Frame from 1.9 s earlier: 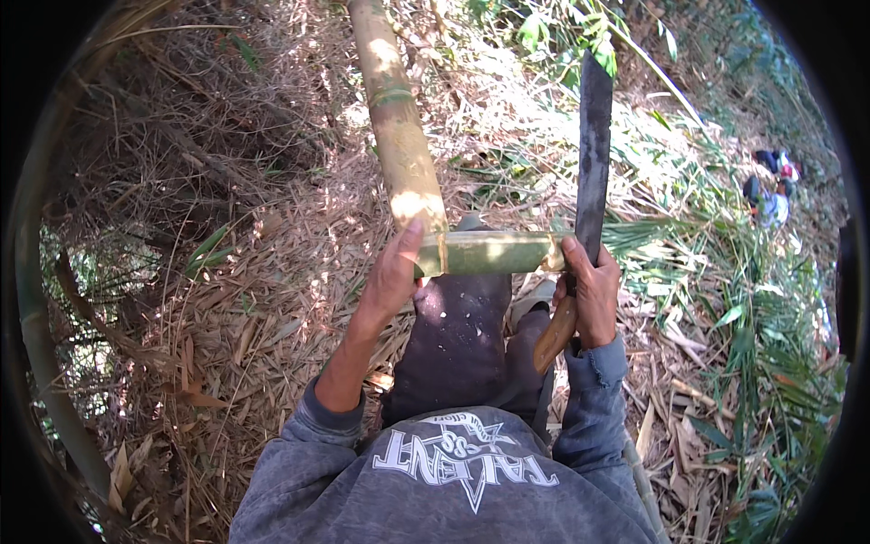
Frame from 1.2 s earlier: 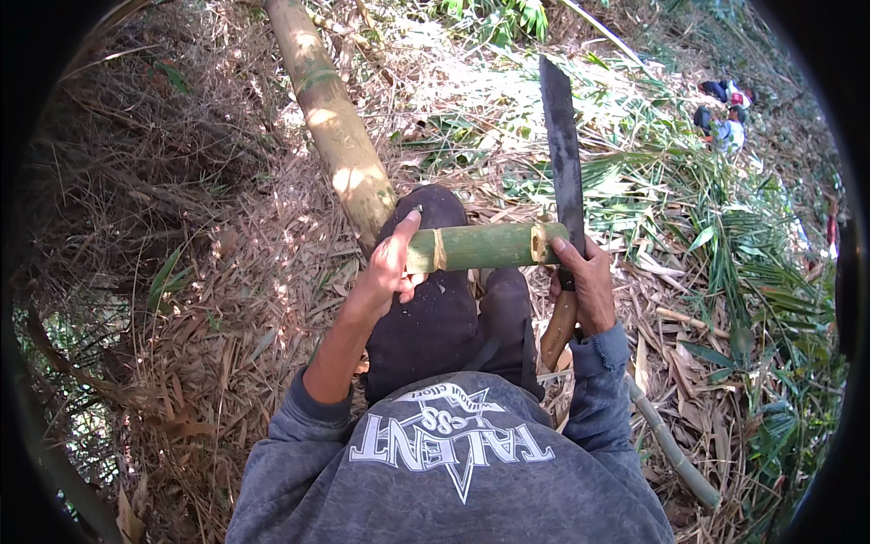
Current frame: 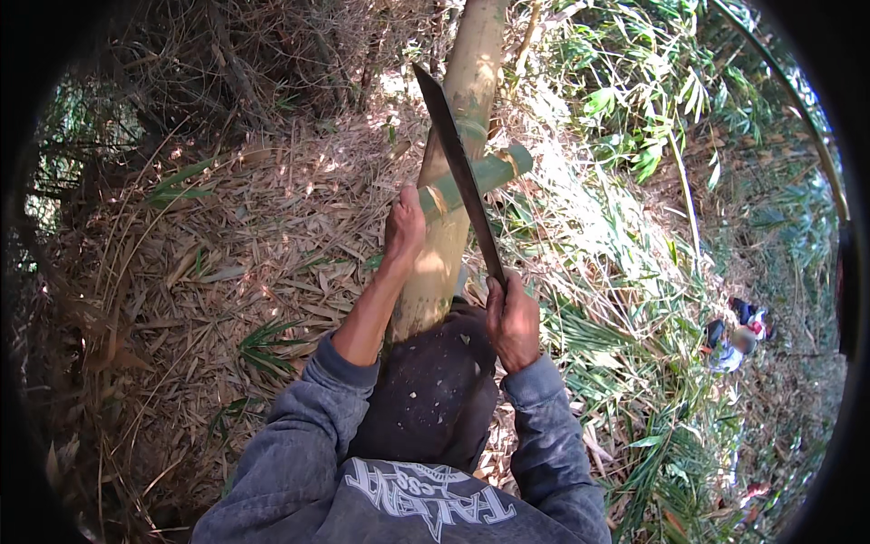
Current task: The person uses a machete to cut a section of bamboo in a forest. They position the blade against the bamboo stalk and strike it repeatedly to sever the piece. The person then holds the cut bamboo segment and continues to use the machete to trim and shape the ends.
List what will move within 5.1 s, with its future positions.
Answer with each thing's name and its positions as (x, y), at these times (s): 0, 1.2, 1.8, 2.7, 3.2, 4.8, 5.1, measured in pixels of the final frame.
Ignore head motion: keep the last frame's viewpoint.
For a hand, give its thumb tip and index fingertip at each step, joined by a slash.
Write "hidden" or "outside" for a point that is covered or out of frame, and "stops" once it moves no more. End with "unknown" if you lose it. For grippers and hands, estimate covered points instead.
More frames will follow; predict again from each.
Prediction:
machete: (469, 190) (452, 183) (459, 183) (462, 186) (453, 185) (696, 424) (680, 450)
green bamboo segment: (478, 178) (482, 171) (484, 164) (490, 172) (489, 174) (602, 375) (590, 419)
left hand: (407, 189)/(410, 202) (411, 180)/(413, 191) (422, 189)/(419, 190) (430, 193)/(425, 187) (435, 191)/(427, 187) (557, 297)/(553, 314) (536, 359)/(541, 343)
right hand: (490, 284)/(498, 273) (482, 260)/(493, 263) (478, 259)/(485, 263) (488, 260)/(493, 260) (480, 257)/(490, 264) (640, 413)/(657, 398) (619, 461)/(625, 447)

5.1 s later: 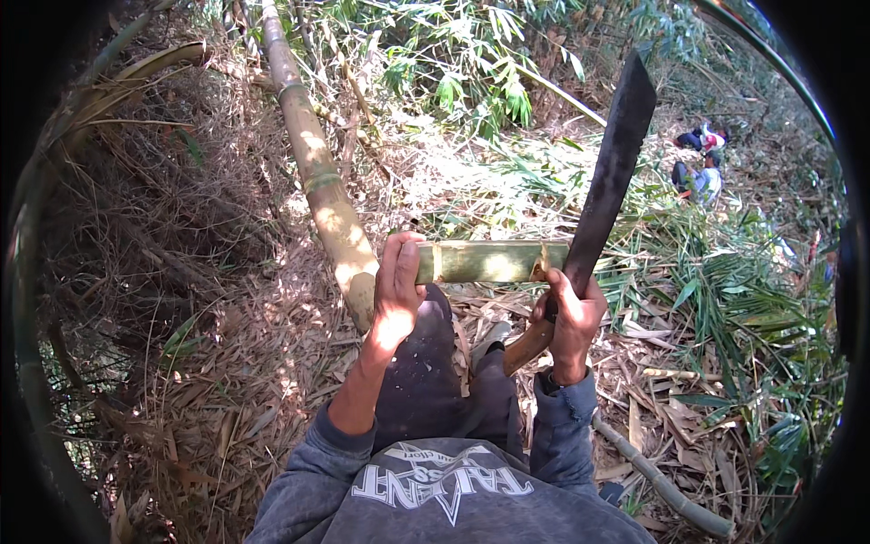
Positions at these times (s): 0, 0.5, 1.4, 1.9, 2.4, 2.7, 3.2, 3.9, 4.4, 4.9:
machete: (598, 218) (607, 238) (593, 265) (586, 399) (586, 462) (583, 476) (572, 436) (513, 270) (509, 278) (527, 293)
green bamboo segment: (492, 261) (497, 277) (531, 315) (552, 438) (548, 481) (543, 483) hidden hidden hidden hidden
short bamboo ring: hidden hidden (389, 261) (420, 280) (396, 280) (406, 283) (454, 323) (437, 290) (427, 292) (431, 299)
left hand: (410, 253)/(416, 247) (408, 263)/(424, 270) (365, 242)/(397, 247) (414, 259)/(424, 243) (389, 261)/(402, 245) (403, 270)/(420, 253) (435, 307)/(463, 315) (404, 277)/(447, 282) (396, 281)/(436, 280) (411, 290)/(436, 290)
right hand: (551, 270)/(554, 260) (560, 268)/(563, 250) (569, 305)/(566, 314) (570, 435)/(582, 427) (562, 487)/(567, 485) (554, 493)/(559, 495) (553, 466)/(558, 463) (540, 347)/(507, 362) (539, 358)/(505, 375) (545, 360)/(509, 381)

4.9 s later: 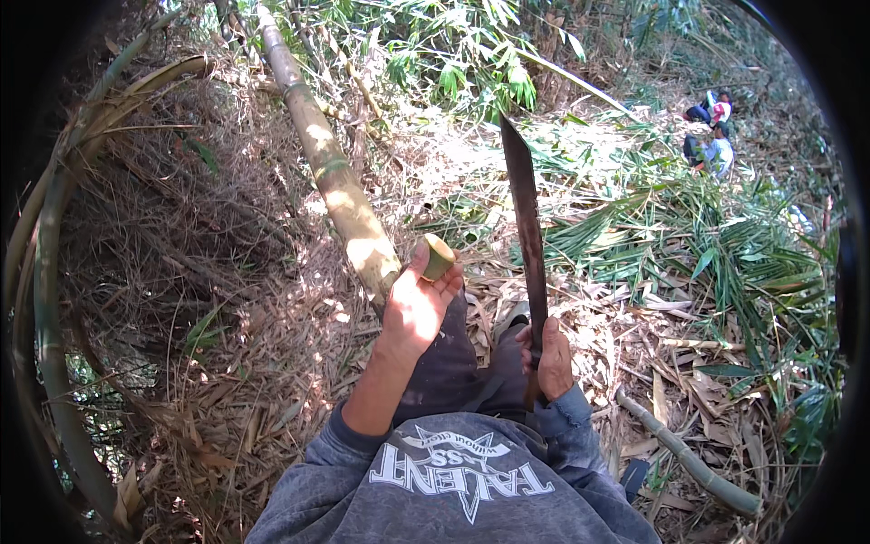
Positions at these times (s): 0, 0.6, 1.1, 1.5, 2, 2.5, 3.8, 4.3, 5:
machete: (531, 252) (441, 251) (403, 276) (541, 238) (385, 282) (388, 287) (379, 290) (375, 304) (538, 232)
short bamboo ring: (434, 257) (445, 280) (448, 272) (403, 262) (415, 263) (419, 267) (411, 269) (423, 271) (394, 285)
left hand: (414, 248)/(438, 248) (419, 256)/(452, 259) (420, 282)/(435, 264) (365, 239)/(416, 254) (374, 246)/(419, 255) (384, 257)/(417, 260) (362, 253)/(403, 254) (421, 281)/(393, 251) (352, 255)/(402, 266)
right hand: (554, 317)/(521, 343) (501, 314)/(519, 318) (474, 317)/(503, 307) (563, 298)/(555, 311) (469, 324)/(502, 312) (470, 330)/(500, 311) (466, 331)/(491, 308) (468, 340)/(498, 316) (548, 285)/(551, 290)

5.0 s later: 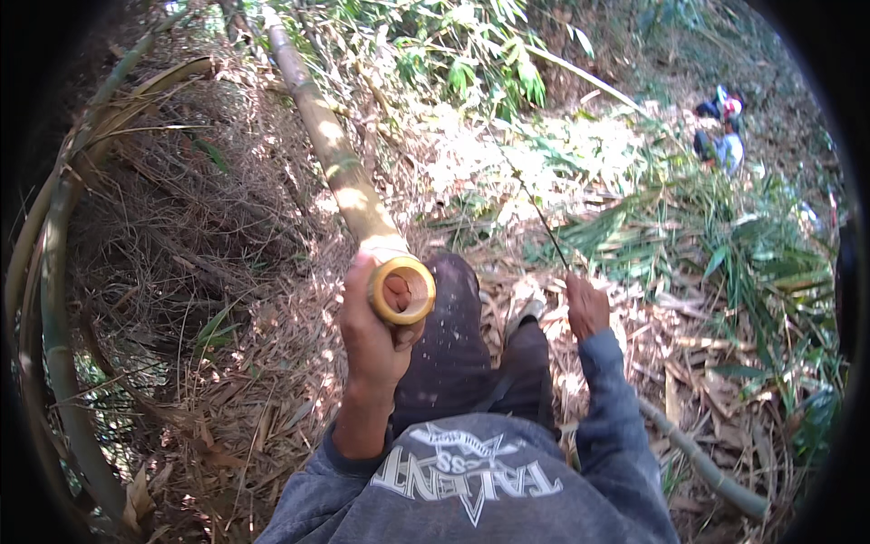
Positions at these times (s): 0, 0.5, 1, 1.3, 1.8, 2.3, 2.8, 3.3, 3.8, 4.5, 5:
machete: (546, 228) (391, 294) (551, 252) (534, 229) (395, 290) (395, 317) (449, 303) (440, 340) (612, 214) (401, 311) (561, 230)
short bamboo ring: (402, 288) (439, 277) (403, 254) (406, 261) (435, 265) (440, 280) (462, 269) (479, 290) (434, 288) (457, 279) (440, 282)
left hand: (358, 259)/(410, 269) (396, 269)/(419, 265) (369, 243)/(406, 237) (377, 245)/(415, 239) (386, 260)/(418, 256) (421, 286)/(427, 258) (446, 294)/(448, 253) (478, 291)/(466, 256) (405, 258)/(440, 267) (426, 264)/(451, 268) (412, 252)/(448, 266)
right hand: (558, 283)/(562, 287) (486, 328)/(508, 312) (566, 300)/(547, 329) (559, 302)/(540, 325) (484, 336)/(514, 313) (480, 342)/(516, 313) (520, 324)/(549, 295) (510, 350)/(538, 304) (619, 263)/(617, 280) (484, 334)/(514, 304) (571, 275)/(571, 284)

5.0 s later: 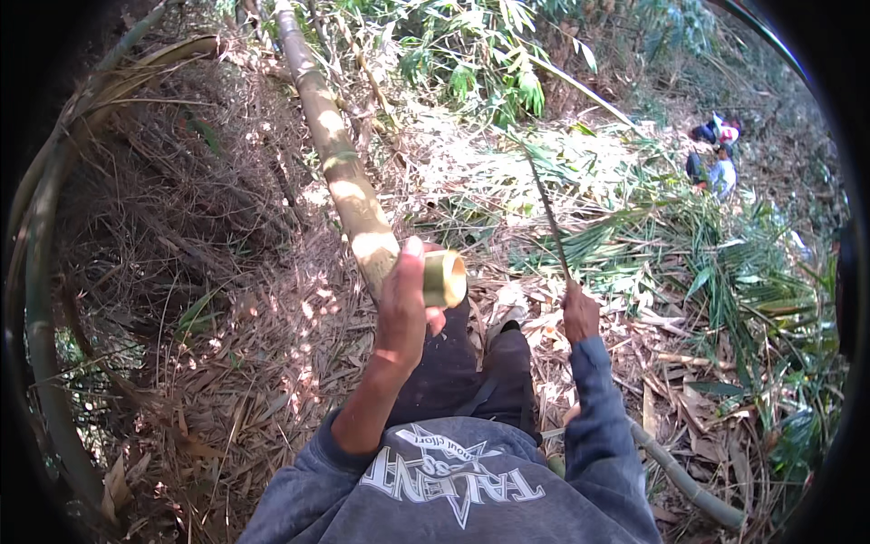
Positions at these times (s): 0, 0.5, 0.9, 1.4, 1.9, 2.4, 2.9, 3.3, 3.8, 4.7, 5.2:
machete: (556, 238) (547, 244) (435, 279) (422, 293) (559, 238) (408, 285) (417, 272) (547, 242) (456, 242) (406, 280) (405, 279)
short bamboo ring: (442, 279) (453, 264) (460, 262) (469, 270) (445, 263) (453, 261) (449, 264) (434, 256) (443, 263) (452, 262) (433, 265)
left hand: (416, 246)/(450, 264) (424, 248)/(463, 260) (416, 257)/(458, 266) (432, 259)/(466, 264) (409, 222)/(447, 240) (420, 251)/(439, 249) (412, 258)/(430, 255) (399, 238)/(441, 253) (408, 243)/(451, 256) (419, 254)/(439, 254) (394, 236)/(440, 249)
right hand: (563, 284)/(562, 293) (561, 303)/(538, 331) (510, 328)/(538, 318) (502, 329)/(534, 306) (580, 287)/(578, 293) (495, 328)/(520, 299) (507, 298)/(524, 294) (565, 300)/(555, 325) (520, 314)/(535, 316) (487, 324)/(519, 301) (557, 306)/(556, 319)

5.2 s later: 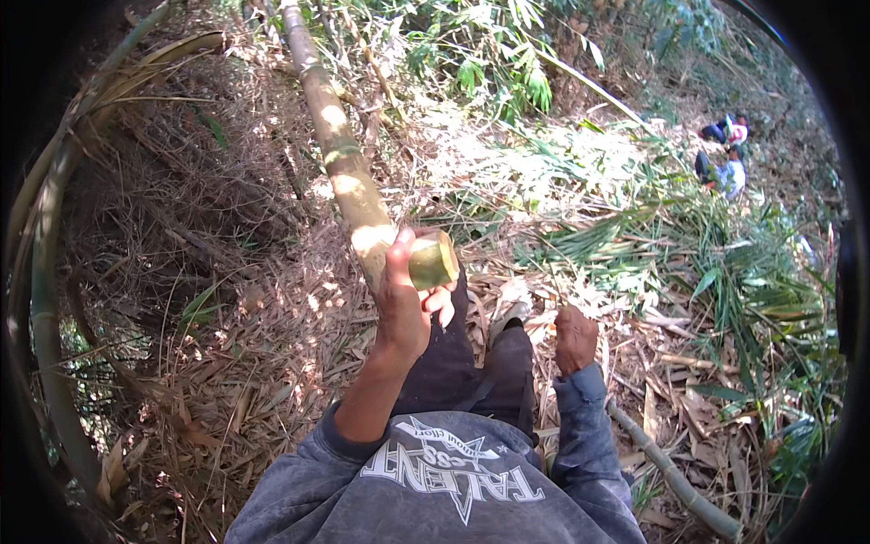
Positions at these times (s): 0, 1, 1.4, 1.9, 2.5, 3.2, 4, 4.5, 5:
machete: (405, 273) (404, 270) (539, 259) (397, 273) (394, 278) (544, 251) (378, 278) (378, 282) (547, 254)
short bamboo ring: (431, 260) (455, 260) (407, 253) (441, 255) (440, 262) (412, 253) (428, 259) (428, 263) (394, 255)
left hand: (392, 229)/(439, 244) (433, 256)/(450, 254) (372, 234)/(411, 231) (396, 248)/(435, 248) (431, 267)/(436, 253) (379, 237)/(408, 223) (402, 253)/(417, 246) (417, 259)/(416, 244) (352, 234)/(385, 227)
right hand: (559, 307)/(558, 320) (486, 322)/(518, 311) (556, 313)/(554, 320) (485, 325)/(513, 312) (476, 325)/(512, 310) (560, 318)/(552, 335) (464, 329)/(501, 311) (468, 330)/(500, 313) (556, 311)/(547, 328)

